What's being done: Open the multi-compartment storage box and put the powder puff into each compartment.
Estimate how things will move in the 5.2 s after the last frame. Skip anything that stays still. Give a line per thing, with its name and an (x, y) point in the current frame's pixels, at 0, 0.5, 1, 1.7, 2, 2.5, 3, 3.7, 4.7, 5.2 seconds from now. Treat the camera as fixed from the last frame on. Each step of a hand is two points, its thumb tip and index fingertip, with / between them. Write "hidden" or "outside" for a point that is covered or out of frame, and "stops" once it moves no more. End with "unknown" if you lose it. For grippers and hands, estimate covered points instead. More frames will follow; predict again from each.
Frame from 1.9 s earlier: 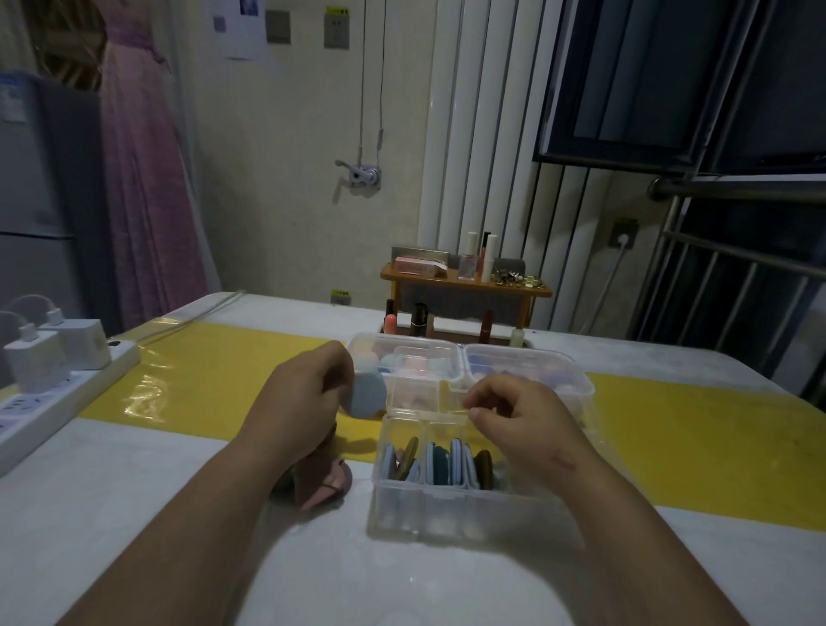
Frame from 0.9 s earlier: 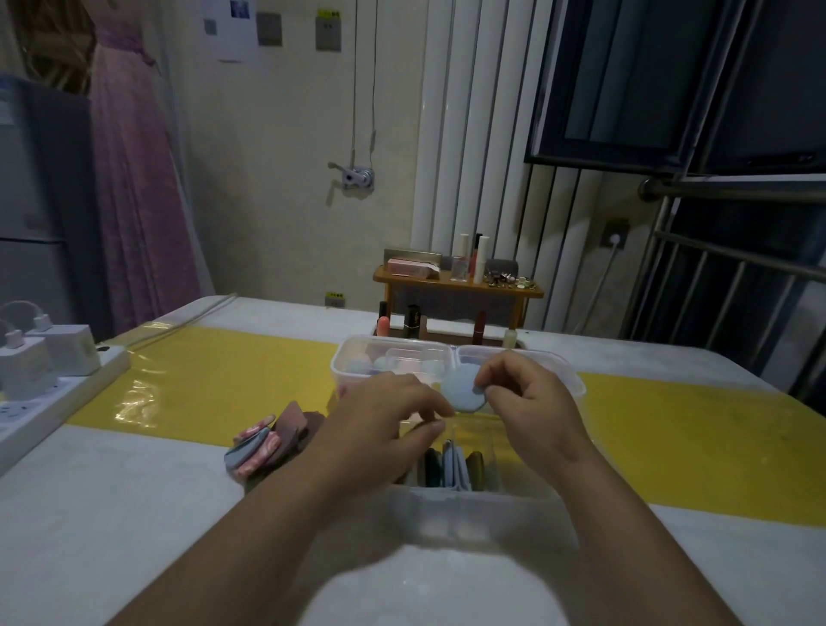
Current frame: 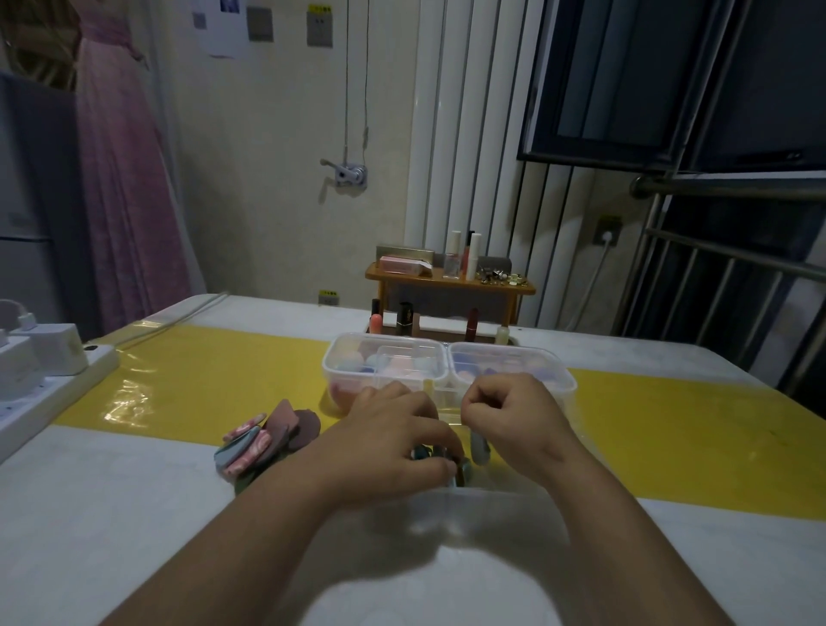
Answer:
light blue round powder puff: (480, 445) (472, 468) (469, 466) (460, 458) stops
pink teardrop powder puff: (281, 422) (281, 422) (281, 422) (281, 422) (281, 422) hidden hidden hidden (398, 384) (443, 393)
left hand: (458, 458)/(465, 445) (451, 457)/(462, 447) (462, 469)/(459, 448) (462, 497)/(432, 453) (447, 482)/(407, 473) (387, 393)/(392, 391) (310, 427)/(297, 395) (309, 409)/(324, 401) (363, 384)/(385, 373) (381, 405)/(405, 393)
right hand: (464, 410)/(462, 424) (464, 431)/(456, 426) (465, 431)/(457, 429) (479, 409)/(467, 407) (476, 411)/(454, 405) (459, 399)/(441, 396) (451, 402)/(435, 402) (451, 402)/(437, 401) (440, 404)/(419, 385) (466, 388)/(452, 383)

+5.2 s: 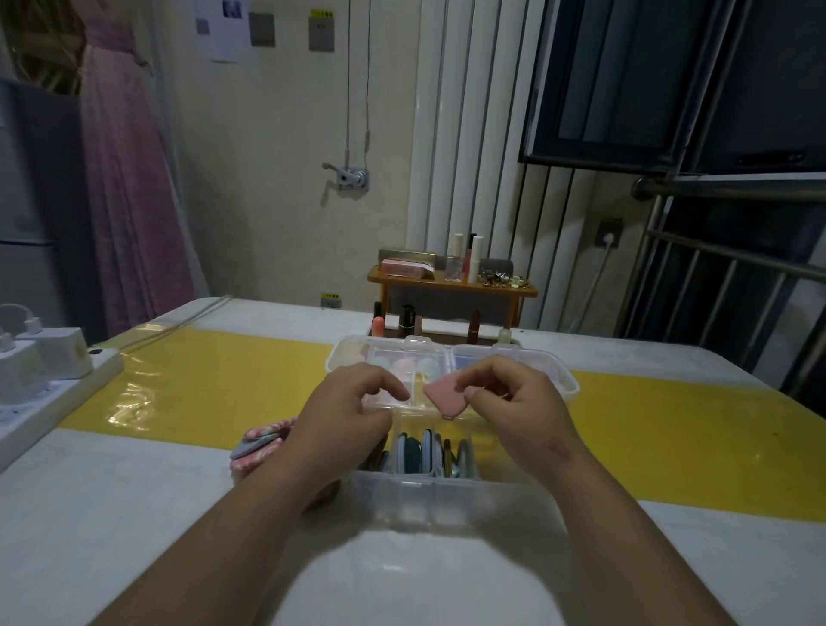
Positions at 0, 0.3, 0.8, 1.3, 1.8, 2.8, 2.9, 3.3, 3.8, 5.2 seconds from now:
pink teardrop powder puff: (447, 395) (491, 421) (486, 462) (480, 461) (472, 459) stops
brown round powder puff: hidden hidden hidden hidden hidden hidden hidden (339, 380) (402, 391) (496, 444)
left hand: (384, 407)/(408, 396) (378, 415)/(404, 415) (379, 416)/(403, 418) (378, 417)/(402, 418) (333, 397)/(367, 386) (343, 417)/(335, 420) (334, 408)/(331, 417) (324, 367)/(330, 368) (374, 383)/(382, 385) (391, 415)/(407, 413)
right hand: (469, 390)/(455, 386) (493, 393)/(487, 407) (482, 441)/(475, 439) (484, 432)/(472, 438) (483, 430)/(471, 431) (450, 416)/(441, 421) (450, 416)/(441, 422) (450, 412)/(441, 414) (445, 419)/(419, 373) (493, 416)/(481, 428)

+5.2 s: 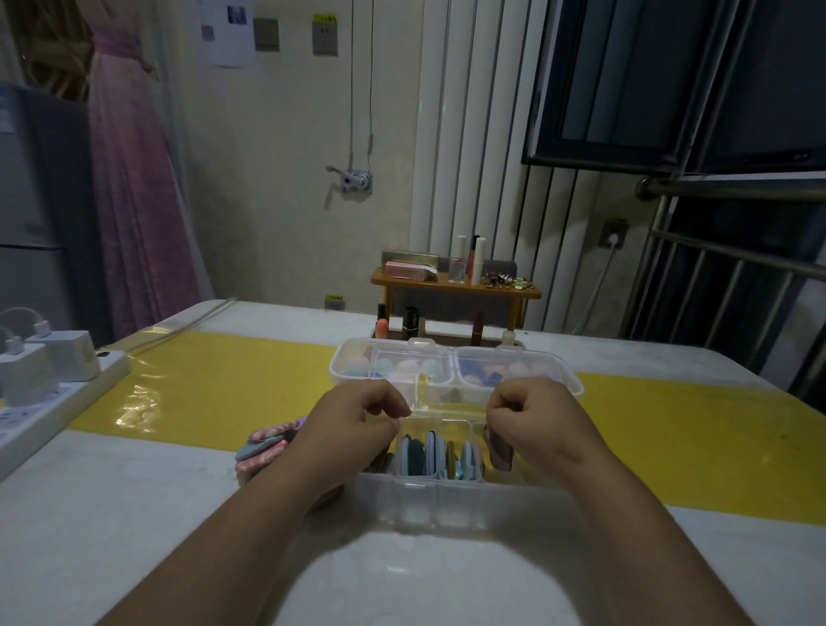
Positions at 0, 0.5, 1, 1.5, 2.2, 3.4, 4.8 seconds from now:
brown round powder puff: (499, 447) (494, 467) (486, 465) stops
purple powder puff: (299, 422) (299, 422) (299, 422) (299, 422) hidden (422, 391) (505, 457)
left hand: (394, 417)/(411, 415) (389, 419)/(410, 417) (369, 414)/(398, 404) (283, 403)/(308, 385) (324, 402)/(308, 416) (387, 388)/(408, 389) (361, 410)/(392, 406)
right hand: (497, 418)/(485, 430) (489, 433)/(490, 435) (486, 424)/(478, 429) (469, 409)/(451, 406) (465, 412)/(451, 408) (459, 409)/(435, 395) (487, 417)/(491, 430)

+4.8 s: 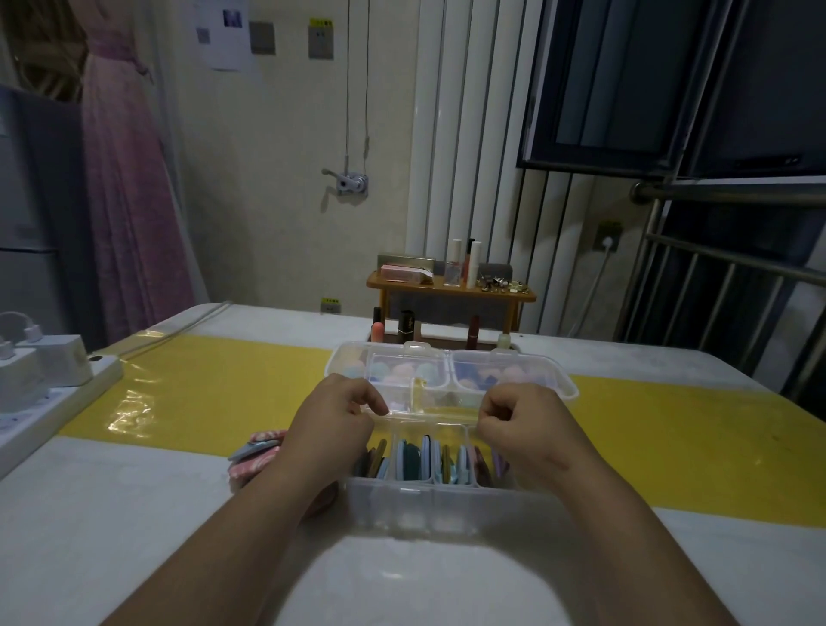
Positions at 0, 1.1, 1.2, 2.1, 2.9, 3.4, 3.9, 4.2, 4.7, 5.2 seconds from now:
purple powder puff: (499, 462) (487, 468) (486, 470) (481, 475) stops
pink patterned powder puff: (266, 436) (266, 436) (266, 436) hidden hidden hidden hidden (325, 410) (378, 391) (411, 408)
left hand: (356, 414)/(387, 411) (356, 413)/(387, 411) (356, 414)/(387, 411) (338, 396)/(351, 390) (335, 456)/(299, 428) (344, 457)/(362, 415) (334, 421)/(330, 407) (335, 408)/(322, 391) (373, 375)/(373, 368) (393, 399)/(396, 400)
right hand: (481, 421)/(486, 435) (491, 442)/(478, 448) (490, 443)/(479, 446) (456, 423)/(435, 403) (457, 422)/(436, 409) (454, 424)/(435, 413) (454, 424)/(436, 414) (455, 420)/(439, 409) (455, 415)/(441, 399) (453, 412)/(426, 406)

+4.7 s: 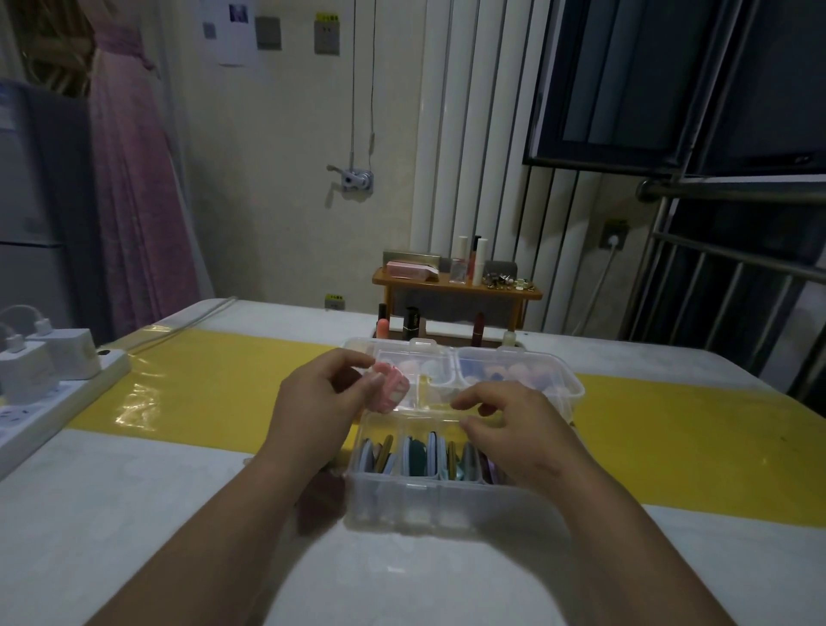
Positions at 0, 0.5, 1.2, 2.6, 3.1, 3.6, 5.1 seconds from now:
pink patterned powder puff: (385, 387) (418, 405) (489, 401) (499, 461) stops
left hand: (379, 370)/(380, 364) (400, 395)/(403, 396) (367, 410)/(382, 409) (359, 404)/(370, 403) (350, 399)/(366, 394) (305, 409)/(337, 400) (330, 360)/(326, 367)
right hand: (461, 412)/(447, 395) (459, 408)/(433, 402) (505, 391)/(497, 390) (501, 428)/(504, 438) (508, 426)/(501, 433) (483, 417)/(475, 421) (474, 406)/(460, 397)

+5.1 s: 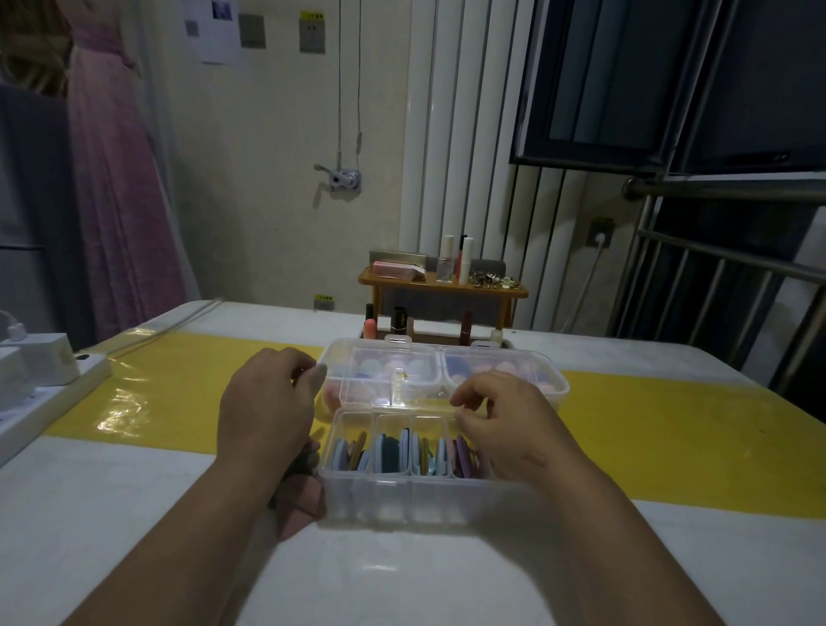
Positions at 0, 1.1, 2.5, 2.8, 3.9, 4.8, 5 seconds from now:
gray-blue round powder puff: (314, 377) (411, 393) (505, 455) (501, 460) (497, 460) hidden hidden
left hand: (314, 362)/(310, 368) (385, 400)/(401, 391) (366, 396)/(384, 392) (365, 396)/(383, 391) (292, 393)/(324, 385) (292, 399)/(293, 402) (283, 390)/(281, 381)
right hand: (459, 405)/(446, 396) (435, 401)/(417, 387) (493, 410)/(491, 432) (492, 419)/(488, 431) (489, 408)/(482, 417) (457, 407)/(448, 416) (457, 406)/(448, 413)

